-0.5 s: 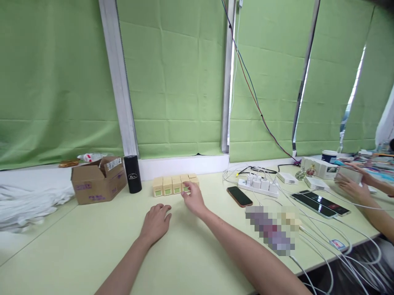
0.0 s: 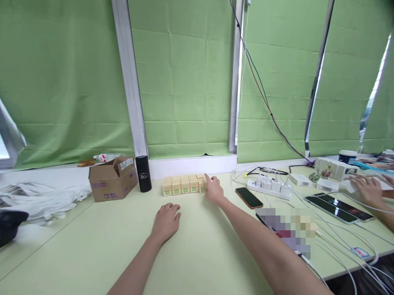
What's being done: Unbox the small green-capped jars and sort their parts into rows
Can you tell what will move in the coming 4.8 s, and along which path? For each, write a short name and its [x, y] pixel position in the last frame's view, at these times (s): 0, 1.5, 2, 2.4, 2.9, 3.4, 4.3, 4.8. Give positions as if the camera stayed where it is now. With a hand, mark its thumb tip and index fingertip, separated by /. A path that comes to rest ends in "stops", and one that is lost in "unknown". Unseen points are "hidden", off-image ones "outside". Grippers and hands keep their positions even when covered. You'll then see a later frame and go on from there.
small yellow carton with green label: [203, 185] [187, 216] [187, 216] [189, 214] [190, 212] [191, 208] [190, 206] [192, 205]
left hand: [178, 213]/[180, 209] [177, 216]/[182, 205] [176, 220]/[184, 214] [172, 218]/[180, 214] [179, 220]/[183, 203] [189, 214]/[185, 204] [185, 207]/[188, 204] [187, 207]/[188, 203]
right hand: [208, 191]/[206, 174] [192, 221]/[189, 204] [194, 221]/[194, 207] [204, 211]/[203, 210] [201, 213]/[201, 211] [205, 209]/[202, 207] [199, 209]/[196, 199] [198, 209]/[195, 197]

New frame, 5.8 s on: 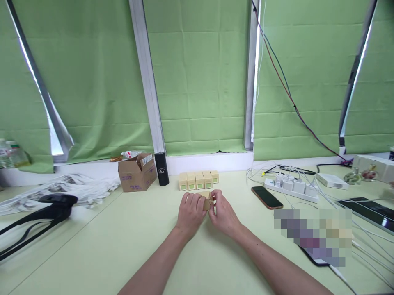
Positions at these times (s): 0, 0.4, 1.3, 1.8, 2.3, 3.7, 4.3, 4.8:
left hand: [204, 204]/[206, 201] [203, 204]/[204, 200] [204, 210]/[204, 198] [205, 209]/[203, 192] stops
right hand: [213, 208]/[211, 198] [213, 205]/[211, 197] [221, 196]/[217, 191] [219, 200]/[207, 192] [213, 205]/[200, 197] [212, 203]/[211, 201] [212, 199]/[213, 202] [214, 195]/[216, 199]

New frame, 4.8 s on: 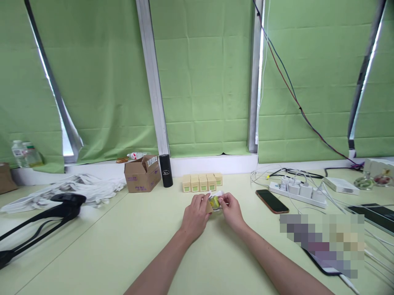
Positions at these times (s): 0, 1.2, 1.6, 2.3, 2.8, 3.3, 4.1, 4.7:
small yellow carton with green label: [210, 206] [200, 195] [203, 198] [211, 194] stops
left hand: [207, 212]/[210, 194] [195, 192]/[195, 191] [198, 194]/[201, 192] [208, 209]/[205, 189] [210, 207]/[206, 190] [210, 206]/[205, 190] [210, 210]/[206, 191] [210, 206]/[206, 191]
right hand: [218, 197]/[220, 201] [222, 199]/[221, 202] [213, 201]/[212, 197] stops

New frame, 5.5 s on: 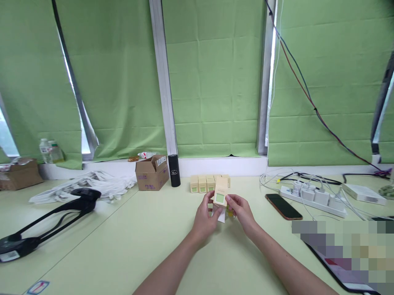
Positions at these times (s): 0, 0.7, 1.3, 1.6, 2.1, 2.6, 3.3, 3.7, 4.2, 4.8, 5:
small yellow carton with green label: [220, 197] [220, 199] [222, 202] [223, 203] [216, 200] [190, 179] [178, 200] stops
small white jar with green cap: [230, 213] [230, 213] [230, 213] [230, 213] [230, 213] [230, 213] [230, 213] [231, 210] [233, 207] [226, 202] [228, 200]
clear plastic jar holder: [231, 216] [231, 216] [231, 216] [231, 216] [231, 216] [231, 216] [231, 216] [231, 216] [230, 213] [219, 208] [221, 206]
left hand: [220, 207]/[216, 192] [221, 207]/[214, 191] [210, 195]/[212, 195] [215, 200]/[216, 202] [201, 198]/[208, 198] [185, 183]/[181, 180] [171, 199]/[170, 199] [171, 197]/[170, 196] [171, 192]/[170, 188] [209, 198]/[212, 197] [208, 202]/[212, 200]
right hand: [226, 196]/[225, 199] [224, 196]/[219, 202] [224, 198]/[221, 201] [224, 198]/[222, 203] [232, 199]/[232, 192] [236, 198]/[236, 192] [235, 199]/[235, 196] [231, 200]/[231, 198] [232, 216]/[232, 203] [222, 209]/[221, 200] [226, 204]/[221, 199]

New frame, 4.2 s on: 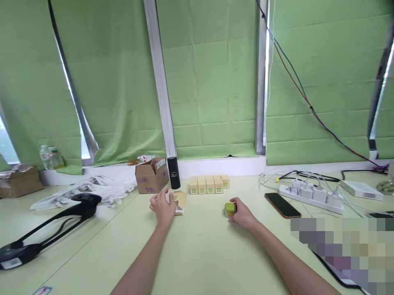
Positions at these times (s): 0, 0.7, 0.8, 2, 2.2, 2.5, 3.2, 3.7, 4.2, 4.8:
small white jar with green cap: [230, 208] [219, 204] [220, 202] [217, 204] [218, 206] [216, 205] [202, 198] [202, 199] [202, 200] [209, 204]
clear plastic jar holder: [229, 213] [218, 209] [219, 207] [218, 208] [220, 210] [220, 209] [233, 195] [243, 198] stops
left hand: [171, 194]/[170, 190] [208, 199]/[212, 198] [208, 203]/[212, 201] [212, 204]/[213, 208] [212, 206]/[214, 210] [209, 205]/[213, 208] [199, 193]/[196, 200] [199, 194]/[197, 201] [200, 197]/[198, 201] [205, 204]/[202, 207]
right hand: [232, 217]/[231, 203] [221, 209]/[220, 200] [225, 205]/[220, 200] [223, 212]/[220, 196] [222, 214]/[218, 198] [220, 213]/[218, 198] [235, 199]/[234, 189] [247, 202]/[244, 193] [249, 200]/[248, 189] [223, 210]/[214, 198]

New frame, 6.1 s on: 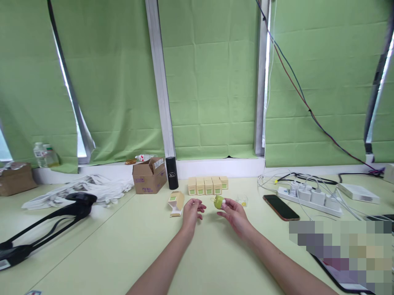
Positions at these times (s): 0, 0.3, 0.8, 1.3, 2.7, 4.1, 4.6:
small white jar with green cap: [219, 202] [219, 202] [215, 207] [211, 202] [216, 208] stops
left hand: [201, 198]/[200, 203] [204, 198]/[201, 199] [216, 207]/[214, 200] [208, 202]/[210, 197] [215, 208]/[218, 202] [212, 204]/[218, 203] [219, 211]/[218, 201]
right hand: [222, 203]/[220, 201] [218, 206]/[219, 200] [221, 210]/[215, 203] [221, 210]/[221, 196] [219, 211]/[213, 202] [220, 210]/[213, 203] [221, 207]/[216, 202]

